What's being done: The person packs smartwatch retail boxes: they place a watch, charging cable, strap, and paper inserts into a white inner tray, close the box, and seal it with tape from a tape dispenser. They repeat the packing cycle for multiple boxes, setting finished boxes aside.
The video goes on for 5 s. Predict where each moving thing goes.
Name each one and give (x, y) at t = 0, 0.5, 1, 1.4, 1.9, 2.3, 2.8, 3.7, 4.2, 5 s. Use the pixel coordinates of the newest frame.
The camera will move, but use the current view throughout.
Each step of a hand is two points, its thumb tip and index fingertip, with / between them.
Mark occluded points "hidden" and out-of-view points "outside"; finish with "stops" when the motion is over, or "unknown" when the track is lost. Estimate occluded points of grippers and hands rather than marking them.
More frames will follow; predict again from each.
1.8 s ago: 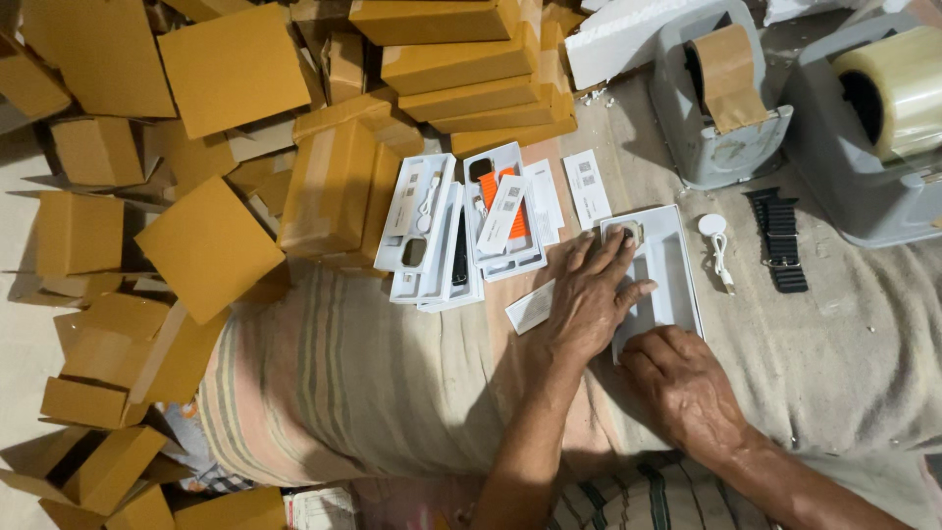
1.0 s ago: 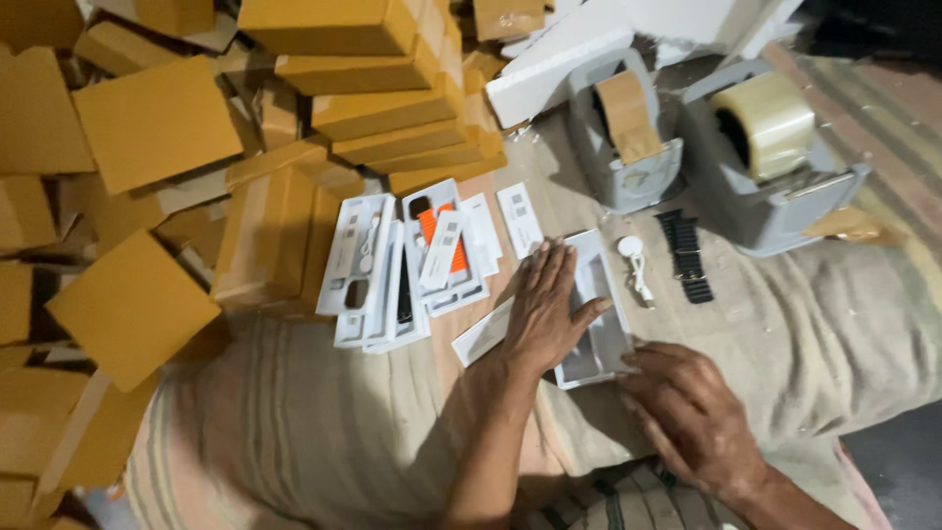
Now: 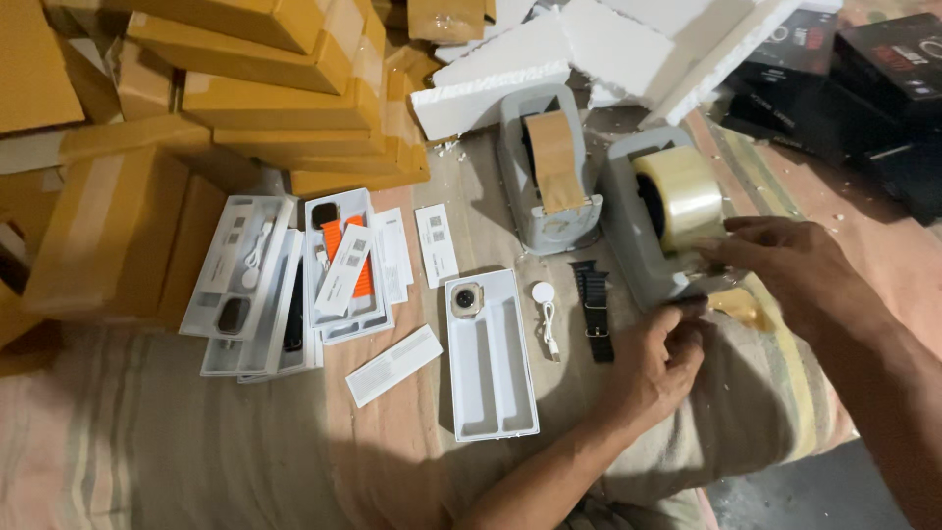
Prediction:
white inner tray with smartwatch: (490, 355) (490, 355) (490, 355) (490, 355) (490, 355) (490, 355) (490, 355) (491, 354) (508, 374) (505, 375)
piece of clear tape: (698, 256) (715, 317) (722, 323) (714, 327) (718, 327) (708, 328) (623, 394) (522, 358) (489, 317) (488, 318)
left hand: (692, 340)/(698, 314) (681, 338)/(700, 307) (663, 327)/(695, 307) (662, 313)/(694, 306) (730, 296)/(727, 298) (719, 295)/(720, 306) (601, 406)/(600, 370) (467, 392)/(436, 353) (482, 419)/(456, 377) (477, 420)/(456, 375)
right hand: (713, 249)/(723, 245) (753, 314)/(747, 317) (754, 326)/(805, 282) (746, 341)/(794, 288) (732, 337)/(735, 316) (720, 338)/(720, 315) (643, 400)/(641, 348) (516, 358)/(531, 291) (496, 322)/(506, 266) (488, 324)/(501, 259)

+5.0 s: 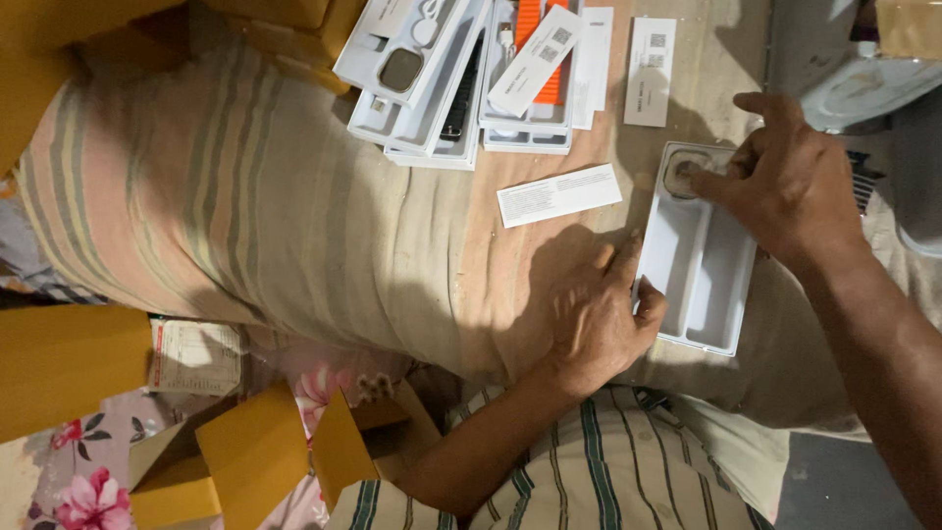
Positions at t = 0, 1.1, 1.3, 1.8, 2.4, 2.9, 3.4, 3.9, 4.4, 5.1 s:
left hand: (642, 286)/(636, 229) (649, 286)/(622, 209) (658, 260)/(660, 161) (675, 216)/(661, 157) (684, 227)/(652, 158) (681, 229)/(649, 162) (683, 224)/(660, 153) (677, 229)/(654, 154) (678, 229)/(654, 146) (658, 238)/(648, 165)
right hand: (693, 185)/(751, 105) (686, 184)/(745, 100) (694, 181)/(746, 98) (688, 185)/(737, 88) (716, 157)/(739, 147) (712, 157)/(749, 156) (693, 159)/(745, 169) (713, 179)/(748, 158) (718, 197)/(756, 157) (661, 228)/(697, 158)

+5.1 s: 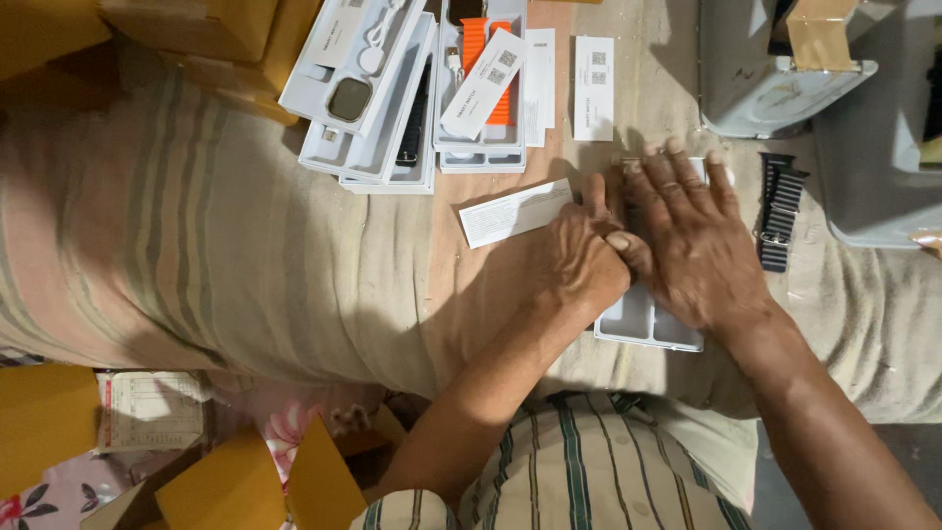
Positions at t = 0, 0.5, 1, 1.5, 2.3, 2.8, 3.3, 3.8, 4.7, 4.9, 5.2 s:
left hand: (616, 245)/(600, 176) (623, 244)/(608, 155) (636, 241)/(606, 157) (636, 239)/(609, 160) (634, 248)/(600, 167) (644, 263)/(655, 190) (673, 241)/(660, 175) (679, 251)/(655, 171) (701, 246)/(684, 159) (706, 245)/(692, 154) (691, 240)/(644, 137)
right hand: (618, 238)/(644, 168) (615, 246)/(660, 173) (715, 217)/(716, 186) (675, 212)/(657, 155) (647, 269)/(666, 220) (650, 272)/(660, 210) (634, 277)/(661, 210) (619, 277)/(658, 196) (643, 279)/(687, 207) stops

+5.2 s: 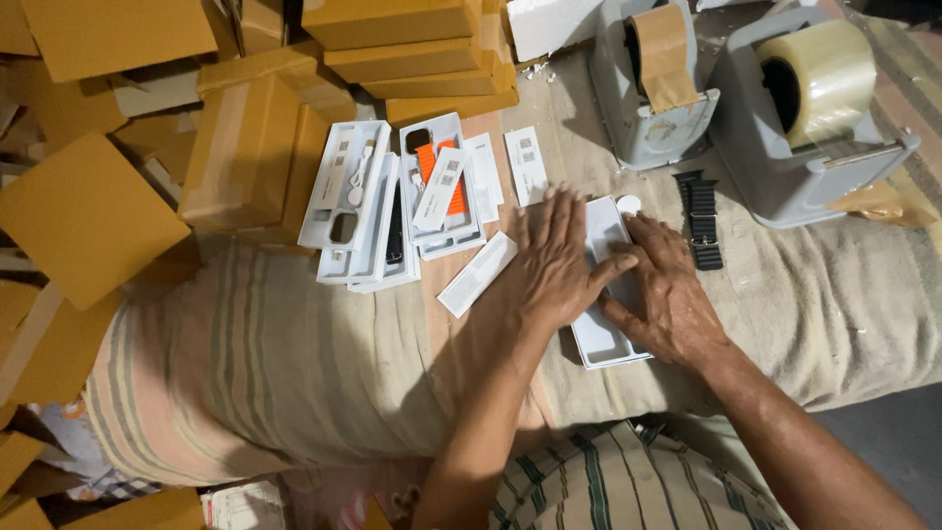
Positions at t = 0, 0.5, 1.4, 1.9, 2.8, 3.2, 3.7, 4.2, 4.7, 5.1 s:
white inner tray with smartwatch: (605, 283) (596, 283) (592, 281) (590, 279) (589, 271) (596, 271) stops
left hand: (635, 261)/(575, 190) (586, 284)/(526, 227) (536, 291)/(487, 236) (541, 291)/(492, 236) (533, 288)/(514, 246) (571, 290)/(533, 235) (569, 292)/(544, 243) (568, 294)/(541, 243) (568, 290)/(543, 245) (556, 271)/(543, 241)
right hand: (610, 303)/(620, 238) (604, 286)/(616, 221) (551, 289)/(545, 225) (561, 293)/(548, 220) (543, 289)/(528, 231) (563, 269)/(549, 200) (574, 291)/(590, 207) (574, 312)/(570, 235) (577, 313)/(582, 238) (585, 308)/(607, 233)

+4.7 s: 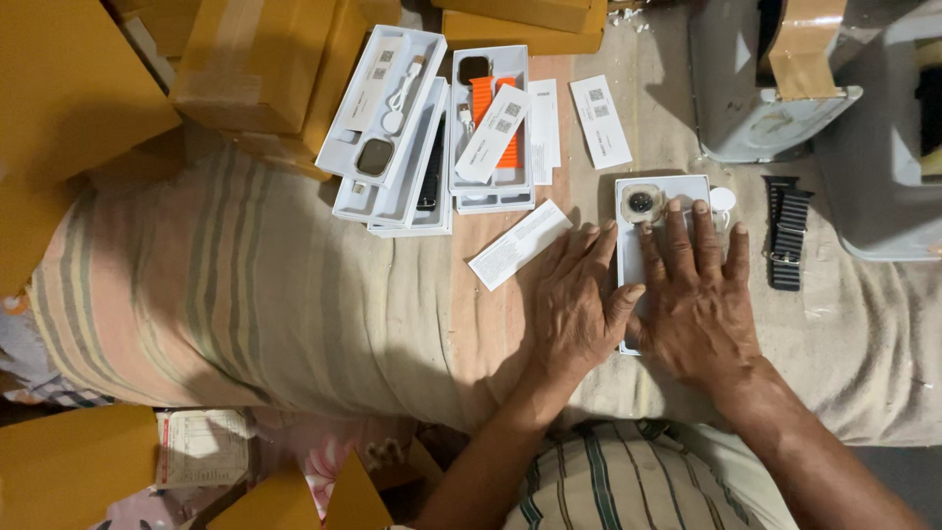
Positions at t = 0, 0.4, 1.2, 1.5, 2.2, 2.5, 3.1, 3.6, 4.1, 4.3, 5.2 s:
white inner tray with smartwatch: (664, 265) (685, 271) (711, 295) (712, 294) (703, 291) (706, 292) (720, 294) (705, 288) (716, 290) stops
left hand: (641, 286)/(610, 226) (631, 262)/(611, 221) (661, 243)/(630, 173) (646, 229)/(632, 168) (649, 223)/(630, 174) (649, 215)/(635, 181) (675, 185)/(639, 186) (674, 160)/(629, 199) (671, 160)/(617, 207) (662, 158)/(611, 209) (671, 164)/(627, 208)
right hand: (622, 306)/(647, 226) (639, 304)/(684, 227) (680, 342)/(712, 278) (677, 340)/(701, 281) (677, 339)/(691, 285) (679, 341)/(692, 286) (677, 340)/(695, 287) (680, 341)/(701, 285) (680, 340)/(688, 291) stops

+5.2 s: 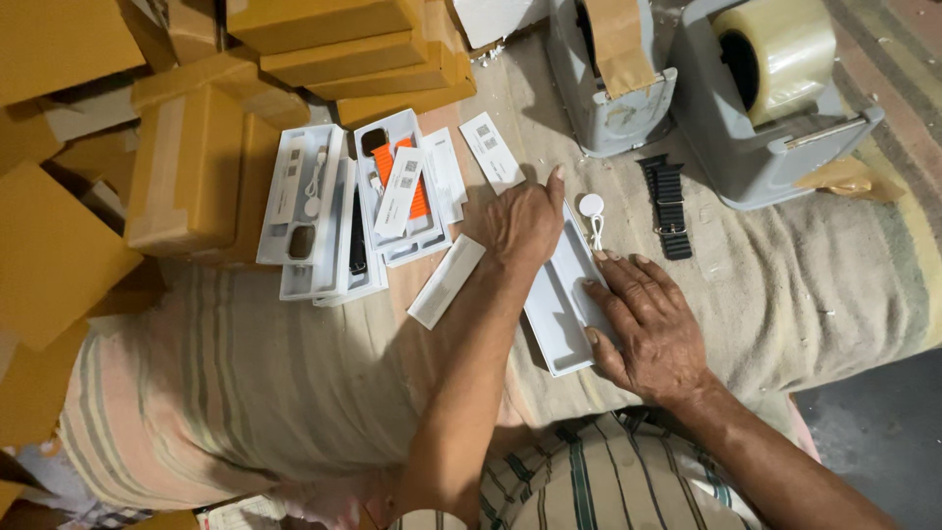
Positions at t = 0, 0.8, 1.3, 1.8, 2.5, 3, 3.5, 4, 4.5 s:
white inner tray with smartwatch: (565, 287) (550, 280) (550, 282) (548, 283) (546, 283) (567, 267) stops
left hand: (559, 171)/(542, 217) (552, 169)/(536, 218) (549, 171)/(537, 223) (550, 174)/(539, 229) (550, 169)/(539, 219) (580, 157)/(579, 190) (780, 11)/(728, 94) (783, 52)/(757, 77) (786, 77)/(757, 96)
right hand: (592, 330)/(592, 282) (589, 346)/(607, 278) (615, 324)/(630, 273) (612, 322)/(624, 272) (610, 320)/(625, 271) outside (858, 87)/(822, 94) (876, 99)/(873, 122) (877, 140)/(891, 133)

